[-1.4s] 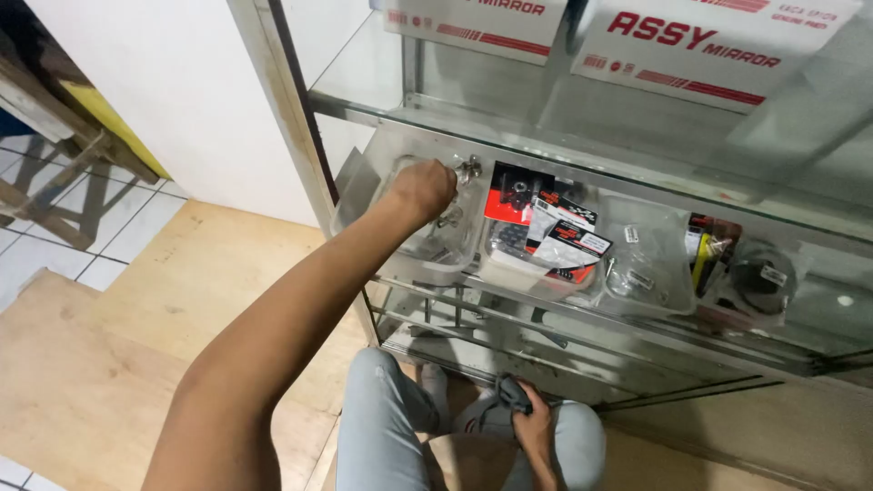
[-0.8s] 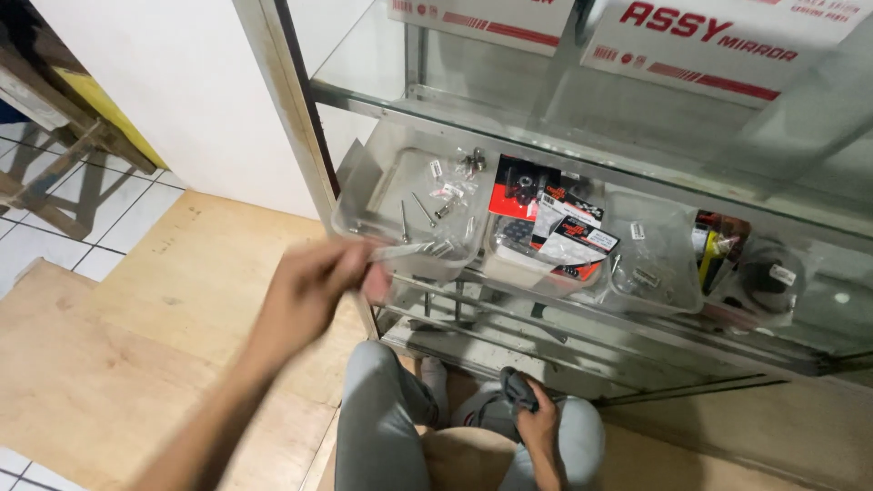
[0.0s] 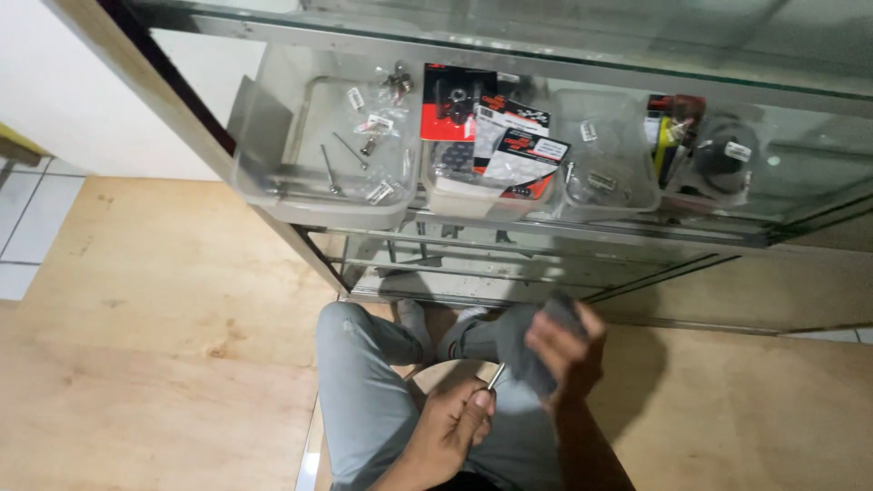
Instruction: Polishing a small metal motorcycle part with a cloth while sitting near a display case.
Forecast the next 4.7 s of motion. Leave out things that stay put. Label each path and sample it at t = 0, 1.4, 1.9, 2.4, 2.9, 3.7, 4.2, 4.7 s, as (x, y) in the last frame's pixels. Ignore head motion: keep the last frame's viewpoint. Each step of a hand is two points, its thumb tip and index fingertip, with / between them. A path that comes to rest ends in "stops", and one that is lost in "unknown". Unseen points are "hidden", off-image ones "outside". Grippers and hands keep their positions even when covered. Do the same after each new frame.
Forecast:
dark gray cloth: (548, 344) (509, 356) (511, 359) (521, 330) (551, 301) (582, 283) (570, 302) (553, 322)
long silver bolt: (494, 379) hidden hidden hidden hidden (509, 313) (499, 336) (493, 340)
left hand: (484, 396)/(486, 416) (486, 371)/(493, 387) (491, 365)/(500, 358) (498, 346)/(508, 362) (522, 319)/(524, 336) (499, 333)/(503, 349) (482, 351)/(492, 376) (474, 357)/(479, 380)
right hand: (511, 347)/(520, 345) (505, 371)/(510, 366) (508, 383)/(513, 377) (499, 353)/(523, 335) (531, 299)/(552, 287) (581, 294)/(603, 270) (557, 312)/(584, 305) (547, 376)/(571, 333)

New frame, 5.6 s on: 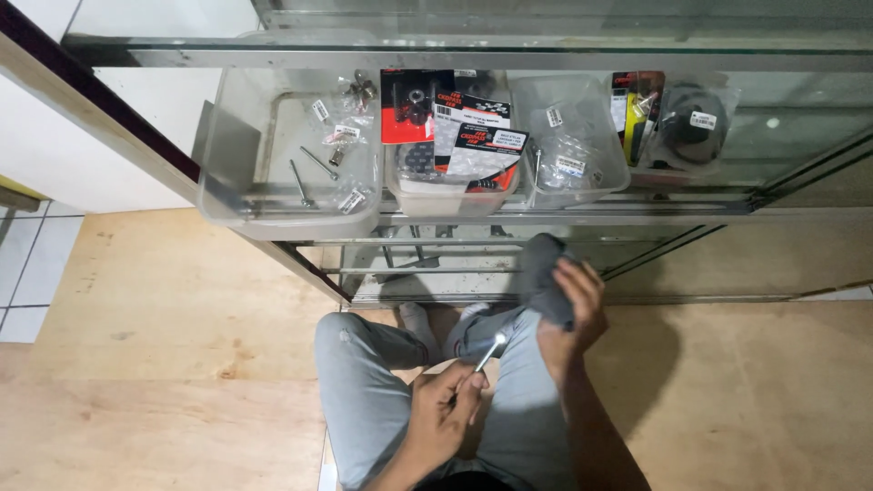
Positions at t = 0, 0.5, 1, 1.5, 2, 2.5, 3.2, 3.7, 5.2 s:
dark gray cloth: (547, 280) (546, 281) (547, 278) (540, 283) (535, 286) (529, 284) (545, 308) (544, 286) (531, 312)
long silver bolt: (488, 355) (491, 366) (498, 371) (489, 366) (490, 356) (490, 361) (464, 348) (481, 360) (479, 357)
left hand: (479, 374)/(481, 391) (472, 385)/(469, 425) (474, 390)/(470, 424) (469, 386)/(471, 421) (483, 378)/(476, 407) (482, 385)/(477, 397) (455, 372)/(465, 394) (462, 380)/(462, 408) (473, 381)/(475, 406)
right hand: (522, 290)/(552, 280) (525, 298)/(551, 286) (540, 296)/(553, 282) (523, 299)/(552, 288) (516, 299)/(537, 284) (530, 291)/(548, 275) (496, 347)/(507, 332) (530, 297)/(552, 286) (508, 323)/(540, 312)

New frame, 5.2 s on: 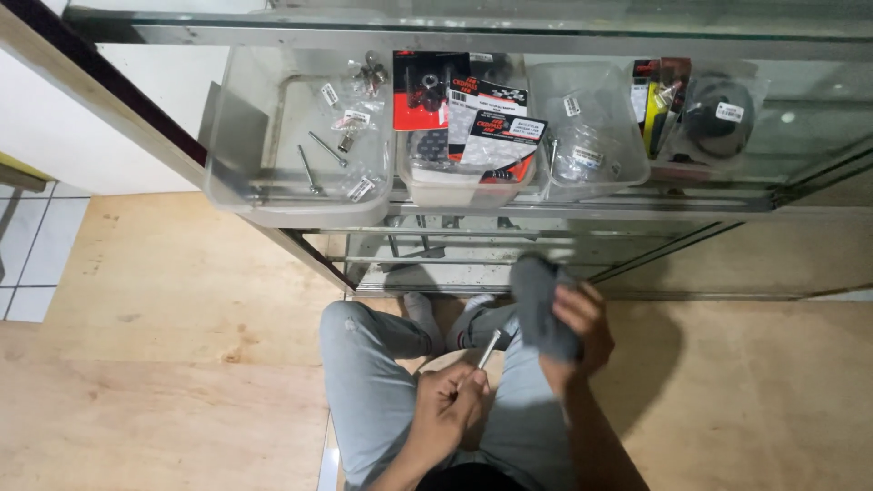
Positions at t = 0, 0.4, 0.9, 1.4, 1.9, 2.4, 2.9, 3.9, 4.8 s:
dark gray cloth: (542, 307) (524, 294) (547, 285) (550, 283) (550, 294) (550, 305) (534, 317) (495, 379) (530, 326)
long silver bolt: (487, 351) (490, 354) (487, 356) (490, 356) (500, 368) (489, 358) (481, 350) hidden (481, 348)
left hand: (480, 374)/(481, 399) (480, 374)/(481, 395) (468, 374)/(471, 410) (465, 372)/(464, 402) (477, 386)/(470, 421) (480, 384)/(473, 414) (474, 372)/(468, 387) (452, 366)/(444, 397) (473, 373)/(465, 392)
right hand: (518, 317)/(551, 307) (503, 319)/(528, 298) (530, 303)/(557, 284) (527, 300)/(542, 286) (532, 303)/(557, 294) (530, 317)/(558, 308) (529, 308)/(555, 301) (524, 443)/(526, 427) (513, 332)/(541, 324)

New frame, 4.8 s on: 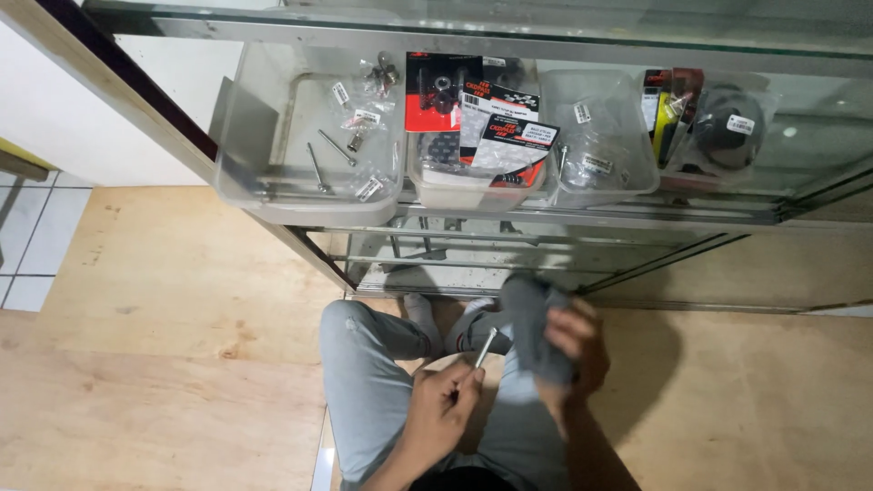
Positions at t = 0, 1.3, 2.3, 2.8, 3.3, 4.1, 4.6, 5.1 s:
dark gray cloth: (535, 327) (495, 375) (493, 377) (494, 360) (523, 339) (505, 300) (506, 294) (504, 306)
left hand: (476, 374)/(468, 392) (463, 387)/(465, 425) (473, 386)/(477, 415) (474, 389)/(461, 406) (476, 385)/(467, 407) (600, 175)/(597, 178) (594, 142)/(586, 158) (362, 236)/(344, 256)
right hand: (517, 334)/(546, 326) (502, 392)/(510, 383) (493, 398)/(497, 386) (483, 381)/(499, 364) (505, 342)/(524, 331) (512, 308)/(512, 285) (507, 302)/(509, 283) (507, 302)/(508, 286)

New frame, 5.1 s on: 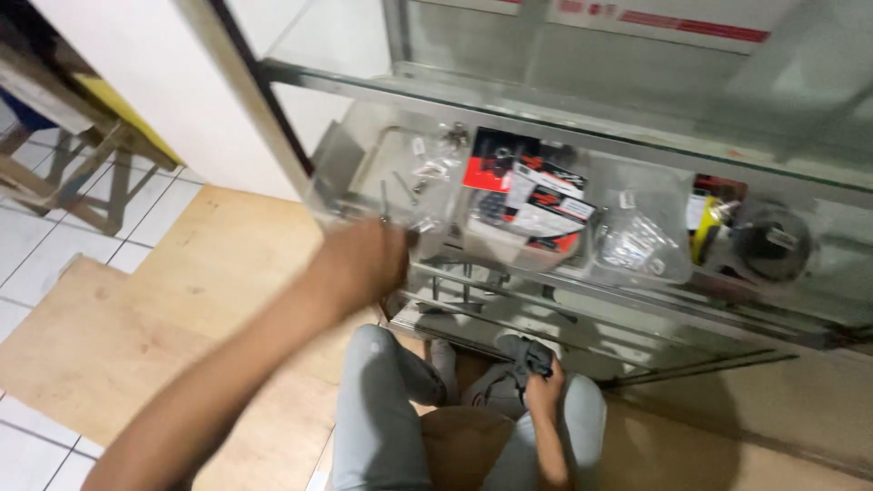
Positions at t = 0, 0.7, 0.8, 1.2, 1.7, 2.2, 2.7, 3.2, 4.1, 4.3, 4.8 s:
dark gray cloth: (525, 364) (532, 363) (533, 363) (531, 364) (501, 377) (503, 390) (482, 409) (479, 416) (530, 384) (480, 414) (468, 425)
long silver bolt: (385, 200) (393, 270) (394, 281) (399, 329) (474, 394) (475, 405) hidden hidden (464, 386) hidden hidden
left hand: (406, 252)/(387, 265) (384, 168)/(383, 169) (369, 143)/(385, 142) (399, 346)/(409, 351) (467, 400)/(466, 421) (465, 409)/(466, 427) (459, 414)/(462, 433) (453, 402)/(462, 418) (454, 403)/(469, 414) (458, 412)/(464, 429) (461, 412)/(471, 427)
right hand: (529, 361)/(533, 346) (535, 367)/(543, 351) (536, 367)/(544, 354) (536, 370)/(557, 359) (493, 382)/(508, 372) (492, 390)/(514, 385) (470, 413)/(484, 405) (475, 435)/(471, 420) (535, 375)/(551, 369) (472, 436)/(480, 424) (471, 444)/(469, 431)

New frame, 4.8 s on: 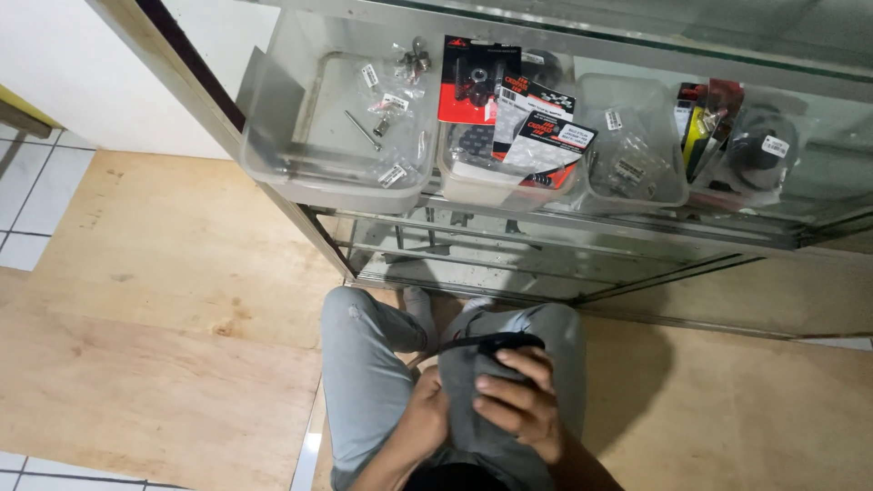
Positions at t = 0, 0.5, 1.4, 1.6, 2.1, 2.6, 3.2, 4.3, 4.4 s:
dark gray cloth: (477, 389) (489, 383) (511, 333) (515, 336) (526, 335) (532, 327) (495, 363) (486, 371) (508, 349)
long silver bolt: hidden hidden (470, 359) (470, 351) (470, 358) (475, 359) hidden hidden (479, 380)
left hand: (465, 374)/(476, 386) (464, 369)/(468, 371) (465, 375)/(465, 383) (463, 369)/(460, 379) (466, 379)/(461, 382) (466, 380)/(463, 386) (465, 367)/(483, 390) (467, 383)/(477, 387) (474, 391)/(482, 397)
right hand: (482, 406)/(480, 395) (494, 381)/(514, 368) (502, 326)/(525, 313) (499, 376)/(516, 353) (505, 350)/(535, 346) (554, 417)/(537, 358) (500, 385)/(500, 375) (488, 406)/(482, 388) (495, 363)/(512, 352)

